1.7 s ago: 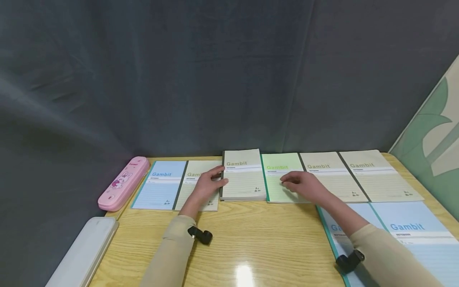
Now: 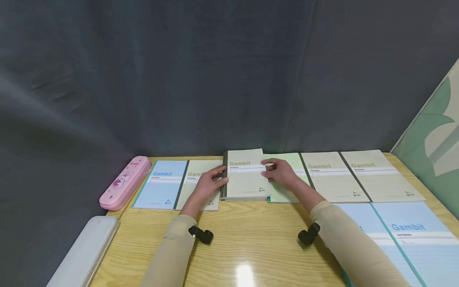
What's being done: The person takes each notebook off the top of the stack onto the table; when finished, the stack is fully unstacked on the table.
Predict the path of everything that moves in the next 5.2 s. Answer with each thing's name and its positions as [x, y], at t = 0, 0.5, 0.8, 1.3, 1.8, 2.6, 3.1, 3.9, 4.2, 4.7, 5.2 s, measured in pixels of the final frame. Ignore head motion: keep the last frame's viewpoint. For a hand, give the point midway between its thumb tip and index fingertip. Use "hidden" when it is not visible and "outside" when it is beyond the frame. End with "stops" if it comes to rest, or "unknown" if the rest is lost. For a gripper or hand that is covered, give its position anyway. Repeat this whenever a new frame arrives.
beige Gambit notebook: [247, 172] [254, 174] [259, 175] [273, 187] [286, 200] [296, 224] [302, 236] [306, 246] stops
right hand: [267, 169] [275, 170] [281, 172] [294, 182] [306, 194] [318, 216] [325, 228] [330, 235] [329, 236] [328, 218] [295, 184]

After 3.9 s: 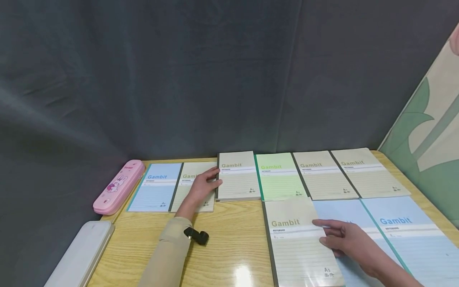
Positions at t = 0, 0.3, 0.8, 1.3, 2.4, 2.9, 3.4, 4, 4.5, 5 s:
beige Gambit notebook: [237, 174] [237, 174] [237, 174] [237, 174] [237, 174] [237, 174] [234, 175] [230, 181] [229, 185] [227, 191]
left hand: [226, 174] [226, 175] [226, 174] [227, 175] [227, 175] [226, 175] [222, 175] [219, 176] [218, 178] [215, 185]
right hand: [322, 231] [321, 232] [319, 214] [288, 183] [259, 171] stops

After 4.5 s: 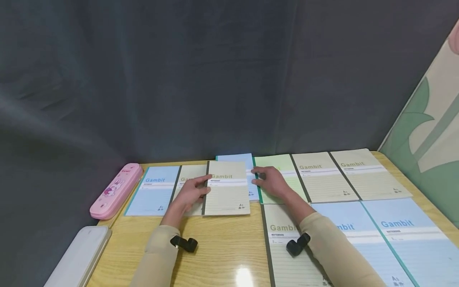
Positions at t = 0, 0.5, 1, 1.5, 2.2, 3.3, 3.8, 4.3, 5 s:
beige Gambit notebook: [227, 187] [225, 194] [227, 207] [231, 219] [236, 235] [238, 243] stops
left hand: [216, 181] [213, 188] [216, 201] [220, 212] [223, 228] [218, 230] [213, 208] [213, 198] [218, 184]

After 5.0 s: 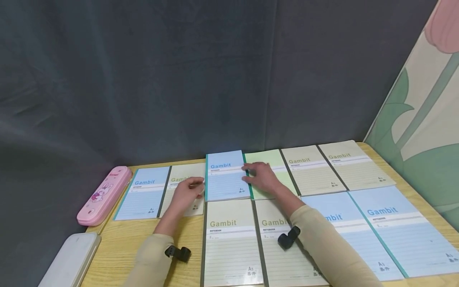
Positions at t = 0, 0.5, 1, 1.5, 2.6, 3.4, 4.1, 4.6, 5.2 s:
blue Gambit notebook: [227, 175] [227, 175] [227, 174] [227, 174] [213, 183] [200, 202] [194, 220] [186, 234] [175, 248]
left hand: [209, 182] [214, 175] [217, 174] [215, 174] [201, 181] [186, 200] [180, 219] [172, 233] [160, 247]

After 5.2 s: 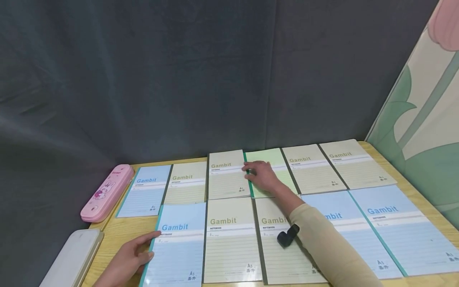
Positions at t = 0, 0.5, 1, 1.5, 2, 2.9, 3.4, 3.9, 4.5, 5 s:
blue Gambit notebook: [176, 245] [172, 251] [173, 254] stops
left hand: [162, 244] [158, 250] [158, 254] [159, 251] [172, 234] [199, 190] [209, 179] [212, 173] [218, 172] [214, 171]

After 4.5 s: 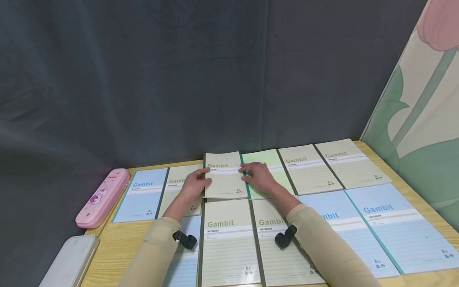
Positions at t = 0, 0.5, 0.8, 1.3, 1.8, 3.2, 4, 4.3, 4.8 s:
beige Gambit notebook: [224, 175] [220, 174] [209, 176] [195, 193] [175, 213] [128, 258] [115, 265] stops
left hand: [214, 174] [210, 173] [200, 176] [183, 193] [164, 215] [118, 260] [104, 267] stops

